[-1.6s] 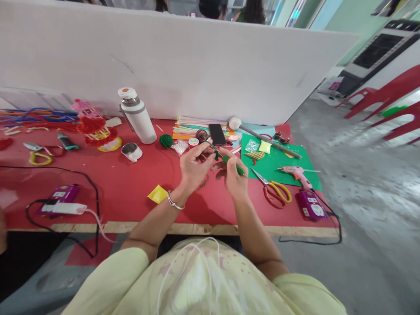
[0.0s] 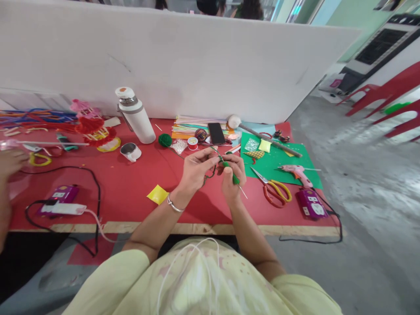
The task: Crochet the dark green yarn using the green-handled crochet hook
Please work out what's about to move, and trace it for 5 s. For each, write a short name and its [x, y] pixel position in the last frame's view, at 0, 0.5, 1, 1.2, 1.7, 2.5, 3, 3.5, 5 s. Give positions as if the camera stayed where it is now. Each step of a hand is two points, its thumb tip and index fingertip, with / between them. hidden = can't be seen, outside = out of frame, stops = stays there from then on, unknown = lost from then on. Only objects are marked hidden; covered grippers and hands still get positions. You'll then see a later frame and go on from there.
green-handled crochet hook: [232, 174] [235, 174] [236, 177] [236, 176] [235, 176] [236, 175] [238, 174] [239, 173] [254, 177]
dark green yarn crochet piece: [215, 165] [211, 168] [209, 168] [209, 167] [212, 168] [211, 168] [212, 167] [212, 169] [214, 174]
left hand: [220, 158]/[217, 151] [218, 159]/[218, 154] [215, 162]/[217, 155] [214, 161]/[216, 154] [216, 159]/[216, 153] [213, 161]/[215, 152] [213, 160]/[216, 153] [211, 162]/[215, 155] [215, 171]/[219, 163]
right hand: [226, 167]/[218, 166] [224, 174]/[220, 165] [220, 179]/[218, 164] [224, 178]/[218, 163] [225, 177]/[222, 162] [226, 179]/[219, 163] [229, 178]/[220, 163] [231, 177]/[222, 164] [237, 184]/[225, 174]

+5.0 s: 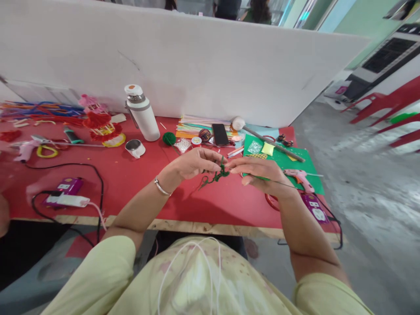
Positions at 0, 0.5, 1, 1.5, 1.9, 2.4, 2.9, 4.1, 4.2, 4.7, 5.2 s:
green-handled crochet hook: [259, 178] [257, 181] [247, 171] [239, 167] [237, 172] [235, 178] [236, 175] [251, 182] [251, 179] [233, 173] [221, 157]
dark green yarn crochet piece: [219, 173] [214, 178] [220, 176] [216, 168] [217, 164] [218, 161] [212, 170] [202, 180] [204, 180] [210, 170] [201, 164]
left hand: [220, 170]/[224, 163] [218, 173]/[221, 167] [224, 170]/[224, 164] [221, 161]/[221, 158] [218, 159]/[220, 158] [221, 159]/[224, 156] [223, 162]/[223, 158] [211, 176]/[214, 172] [215, 176]/[216, 172] [217, 166]/[216, 167] [210, 155]/[205, 158]
right hand: [241, 184]/[229, 174] [241, 187]/[229, 177] [242, 168]/[228, 168] [228, 157]/[222, 169] [231, 161]/[219, 173] [229, 163]/[217, 170] [233, 169]/[220, 171] [236, 184]/[229, 183] [235, 180]/[228, 183] [223, 166]/[214, 173] [229, 163]/[226, 165]

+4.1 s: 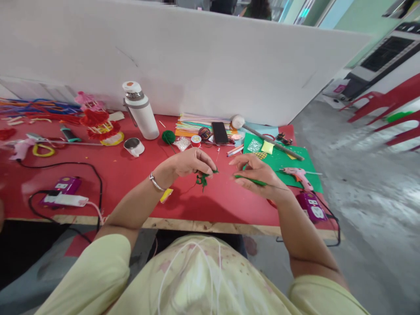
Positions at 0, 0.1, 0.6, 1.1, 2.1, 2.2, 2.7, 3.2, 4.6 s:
green-handled crochet hook: [253, 180] [253, 178] [234, 171] [222, 155] [229, 167] [232, 167] [248, 147] [235, 134] [231, 136]
dark green yarn crochet piece: [203, 179] [205, 179] [211, 168] [202, 163] [206, 167] [212, 165] [227, 145] [217, 134] [214, 138]
left hand: [213, 174]/[215, 171] [216, 175]/[217, 171] [218, 165]/[217, 165] [211, 153]/[206, 156] [216, 162]/[213, 166] [217, 163]/[214, 166] [219, 148]/[214, 136] [220, 135]/[212, 109] [209, 135]/[211, 121]
right hand: [237, 183]/[231, 182] [237, 179]/[230, 181] [225, 164]/[215, 171] [230, 162]/[227, 164] [217, 166]/[218, 171] [221, 162]/[218, 172] [244, 139]/[234, 154] [231, 126]/[222, 140] [228, 129]/[222, 142]

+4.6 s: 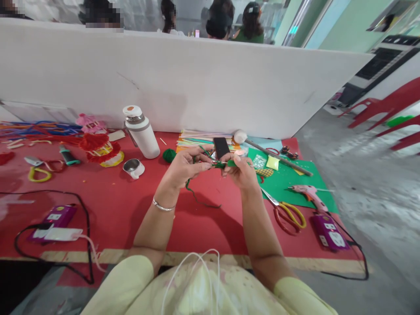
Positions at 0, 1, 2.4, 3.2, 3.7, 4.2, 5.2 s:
green-handled crochet hook: [236, 164] [237, 165] [240, 168] [238, 172] [227, 175] [235, 173] [239, 168]
left hand: [213, 165]/[214, 147] [210, 166]/[213, 150] [208, 165]/[206, 163] [206, 164]/[205, 162] [206, 162]/[206, 160] [203, 161]/[206, 152] [210, 162]/[209, 147]
right hand: [233, 156]/[227, 169] [231, 159]/[227, 171] [231, 160]/[222, 165] [229, 161]/[221, 175] [220, 169]/[213, 173] [227, 162]/[218, 175] [232, 158]/[223, 162]

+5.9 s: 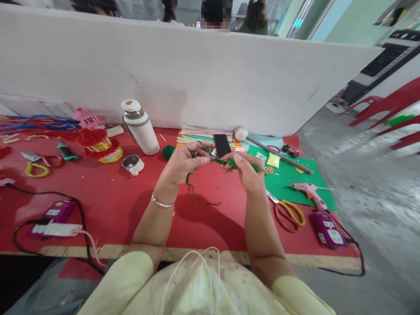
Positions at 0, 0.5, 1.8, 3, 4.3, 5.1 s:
green-handled crochet hook: [243, 165] [245, 167] [244, 165] [238, 171] [224, 161] [237, 165]
dark green yarn crochet piece: [219, 161] [219, 161] [220, 161] [217, 160] [211, 154] [216, 164]
left hand: [212, 161]/[213, 145] [212, 161]/[214, 146] [215, 161]/[215, 146] [213, 158]/[212, 144] [212, 149]/[205, 138] [217, 159]/[216, 153]
right hand: [234, 155]/[224, 159] [235, 158]/[227, 169] [236, 155]/[225, 159] [230, 162]/[224, 172] [215, 163]/[216, 160] [228, 158]/[216, 157]

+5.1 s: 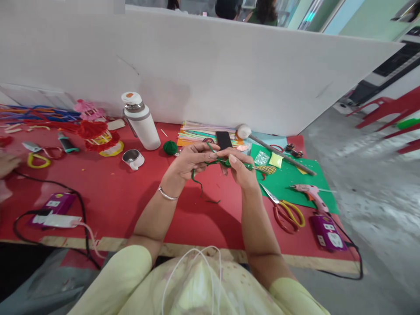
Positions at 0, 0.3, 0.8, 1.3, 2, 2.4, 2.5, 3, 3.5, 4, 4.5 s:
green-handled crochet hook: [239, 164] [239, 162] [243, 162] [240, 158] [242, 158] [242, 158] [242, 158] [245, 160] [246, 164] [242, 169] [227, 174]
left hand: [219, 156]/[218, 150] [218, 156]/[218, 149] [222, 154]/[219, 151] [218, 159]/[215, 152] [220, 159]/[219, 150] [219, 159]/[219, 150] [219, 159]/[219, 150] [218, 158]/[217, 151] [217, 156]/[213, 154] [215, 153]/[212, 152] [214, 153]/[209, 147]
right hand: [230, 156]/[217, 155] [225, 157]/[219, 154] [221, 155]/[220, 156] [227, 151]/[224, 155] [230, 152]/[224, 155] [229, 152]/[224, 156] [229, 152]/[224, 156] [227, 155]/[223, 157] [226, 155]/[220, 158] [221, 156]/[215, 158] [210, 161]/[214, 159]

